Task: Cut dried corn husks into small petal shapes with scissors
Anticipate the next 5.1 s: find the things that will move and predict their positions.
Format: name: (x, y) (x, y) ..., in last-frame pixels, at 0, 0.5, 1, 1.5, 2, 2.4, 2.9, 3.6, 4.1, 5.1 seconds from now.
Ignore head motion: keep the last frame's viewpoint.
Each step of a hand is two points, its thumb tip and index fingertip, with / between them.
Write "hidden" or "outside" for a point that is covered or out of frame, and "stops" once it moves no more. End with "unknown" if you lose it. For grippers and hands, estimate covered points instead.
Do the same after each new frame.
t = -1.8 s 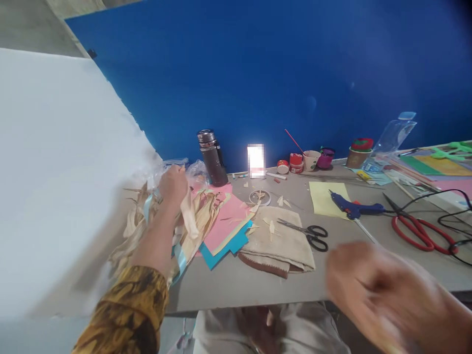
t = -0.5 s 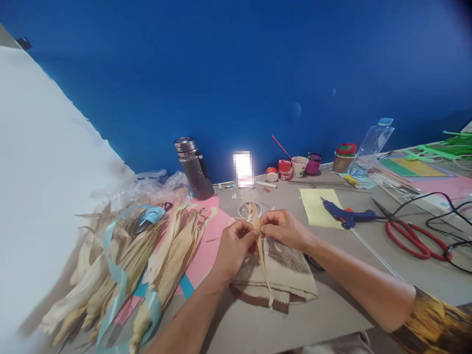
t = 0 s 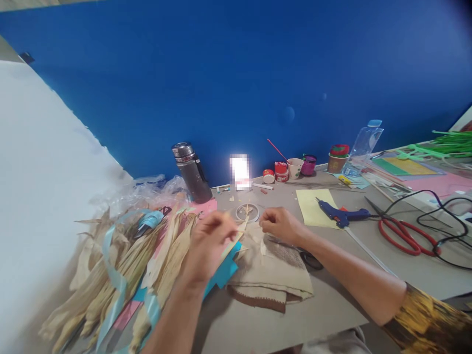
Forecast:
long thin corn husk strip: (263, 246) (264, 237) (259, 237) (259, 233) (257, 229) (257, 229) (263, 227) (270, 238) (267, 232) (270, 232)
flat torn corn husk piece: (233, 241) (162, 238) (171, 238) stops
left hand: (232, 225)/(228, 234) (155, 211)/(152, 209) (266, 233)/(264, 243) (264, 228)/(265, 237) (261, 227)/(264, 241) (263, 228)/(266, 241) (268, 231)/(272, 242) (272, 242)/(273, 254) (266, 232)/(274, 244) (269, 235)/(272, 250)
right hand: (265, 226)/(264, 229) (262, 215)/(264, 221) (258, 228)/(250, 226) (258, 219)/(263, 228) (258, 223)/(254, 231) (258, 223)/(257, 226) (259, 221)/(268, 227) (267, 220)/(257, 222) (262, 220)/(258, 225) (270, 212)/(280, 220)

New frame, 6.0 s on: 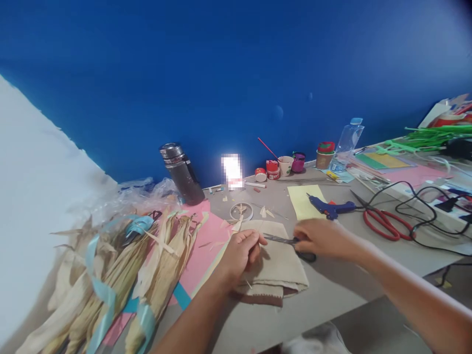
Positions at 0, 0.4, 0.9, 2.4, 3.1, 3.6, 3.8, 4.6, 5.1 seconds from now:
long thin corn husk strip: (254, 246) (258, 248) (289, 260) (281, 250) (263, 224) (258, 236) (259, 232) (263, 225) (266, 221)
black-handled scissors: (293, 243) (310, 247) (333, 290) (294, 244) (289, 241) stops
left hand: (260, 232)/(264, 245) (265, 235)/(268, 248) (287, 265)/(290, 285) (273, 234)/(271, 236) (269, 243)/(262, 248) (270, 263)/(258, 264) (272, 249)/(267, 257) (269, 245)/(266, 258) (267, 243)/(263, 254)
right hand: (297, 240)/(301, 240) (315, 252)/(316, 251) (337, 320)/(336, 309) (311, 252)/(304, 247) (260, 229)/(262, 233) (259, 247)/(261, 249) (258, 239)/(262, 243) (261, 235)/(262, 237) (259, 232)/(263, 237)

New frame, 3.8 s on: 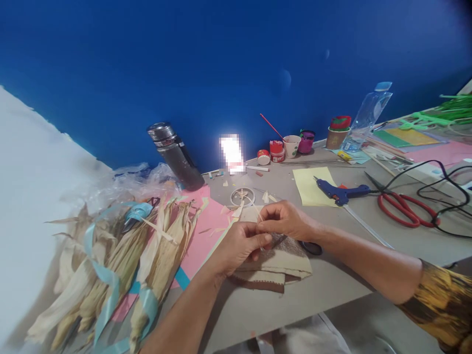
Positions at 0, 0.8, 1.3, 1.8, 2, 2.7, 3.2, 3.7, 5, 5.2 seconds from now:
long thin corn husk strip: (259, 220) (264, 214) (267, 208) (270, 203) (270, 201) (269, 201) (271, 200) (270, 201) (272, 205) (272, 208)
left hand: (273, 239)/(268, 246) (270, 234)/(267, 248) (268, 232)/(264, 243) (263, 226)/(262, 242) (259, 222)/(259, 232) (254, 215)/(253, 231) (258, 220)/(254, 225) (256, 219)/(255, 225) (255, 217)/(254, 231) (246, 211)/(248, 219)
right hand: (257, 228)/(263, 232) (261, 225)/(262, 226) (259, 221)/(264, 225) (262, 218)/(264, 219) (261, 214)/(262, 216) (259, 210)/(262, 213) (261, 206)/(263, 211) (261, 207)/(263, 211) (263, 212)/(264, 215) (263, 208)/(267, 214)

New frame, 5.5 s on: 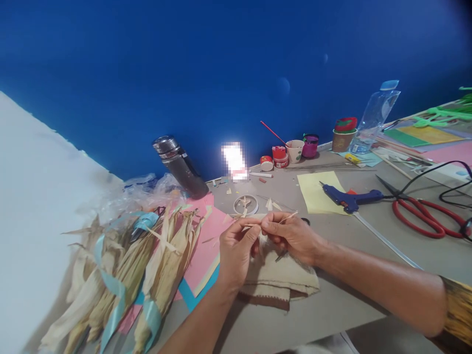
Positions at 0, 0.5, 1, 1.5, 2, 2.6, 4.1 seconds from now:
long thin corn husk strip: (268, 222) (261, 237) (265, 243) (266, 241) (255, 235) (229, 228) (238, 247)
small corn husk flower: (245, 203) (245, 203) (245, 203) (245, 203) (245, 203) (243, 201) (240, 216)
left hand: (259, 226)/(258, 225) (255, 225)/(252, 236) (255, 225)/(256, 232) (260, 229)/(258, 240) (249, 221)/(250, 228) (230, 213)/(228, 217) (240, 224)/(236, 228)
right hand: (261, 224)/(267, 233) (262, 236)/(265, 241) (266, 238)/(262, 245) (270, 241)/(267, 246) (269, 217)/(268, 222) (244, 195)/(248, 198) (239, 211)/(235, 210)

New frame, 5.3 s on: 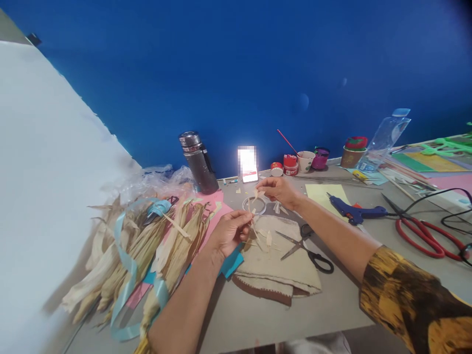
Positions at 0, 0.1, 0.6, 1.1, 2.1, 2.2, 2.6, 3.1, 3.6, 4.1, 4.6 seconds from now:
long thin corn husk strip: (254, 232) (255, 229) (247, 220) (243, 218) (251, 227) (252, 227) (266, 239) (277, 238) (270, 238) (271, 235) (269, 226)
black-handled scissors: (304, 247) (304, 247) (305, 246) (291, 242) (263, 233) (265, 234) (298, 233) (295, 235) (292, 237) (294, 242) (294, 242)
small corn husk flower: (257, 196) (246, 199) stops
left hand: (255, 217)/(251, 218) (252, 214)/(249, 215) (248, 214)/(243, 213) (241, 207)/(239, 209) (252, 215)/(248, 219) (253, 216)/(249, 218) (265, 227)/(261, 230) (283, 236)/(279, 245) (277, 234)/(273, 244) (270, 229)/(266, 240) (272, 225)/(273, 232)
right hand: (256, 190)/(255, 191) (260, 191)/(258, 191) (323, 257)/(310, 242) unknown

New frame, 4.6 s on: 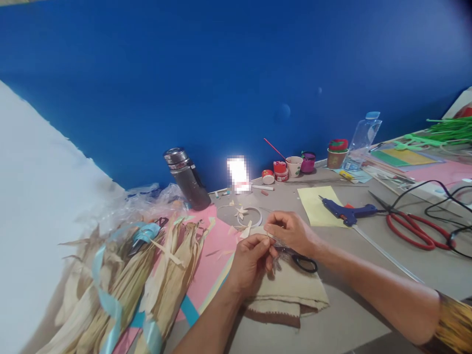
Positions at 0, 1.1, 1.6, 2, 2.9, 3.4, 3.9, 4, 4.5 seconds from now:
long thin corn husk strip: (268, 241) (264, 238) (267, 240) (269, 242) (281, 205) (282, 204) (283, 203) (283, 203) (279, 200)
left hand: (271, 240)/(273, 246) (273, 243)/(269, 253) (273, 242)/(270, 253) (278, 245)/(271, 256) (232, 231)/(233, 236) (268, 223)/(270, 222) (272, 214)/(275, 214) (271, 212)/(273, 211) (262, 217)/(255, 218)
right hand: (266, 228)/(269, 234) (266, 236)/(265, 240) (268, 241)/(267, 244) (269, 244)/(275, 247) (282, 204)/(284, 209) (282, 200)/(283, 206) (284, 201)/(284, 206) (283, 201)/(283, 206) (276, 210)/(278, 215)

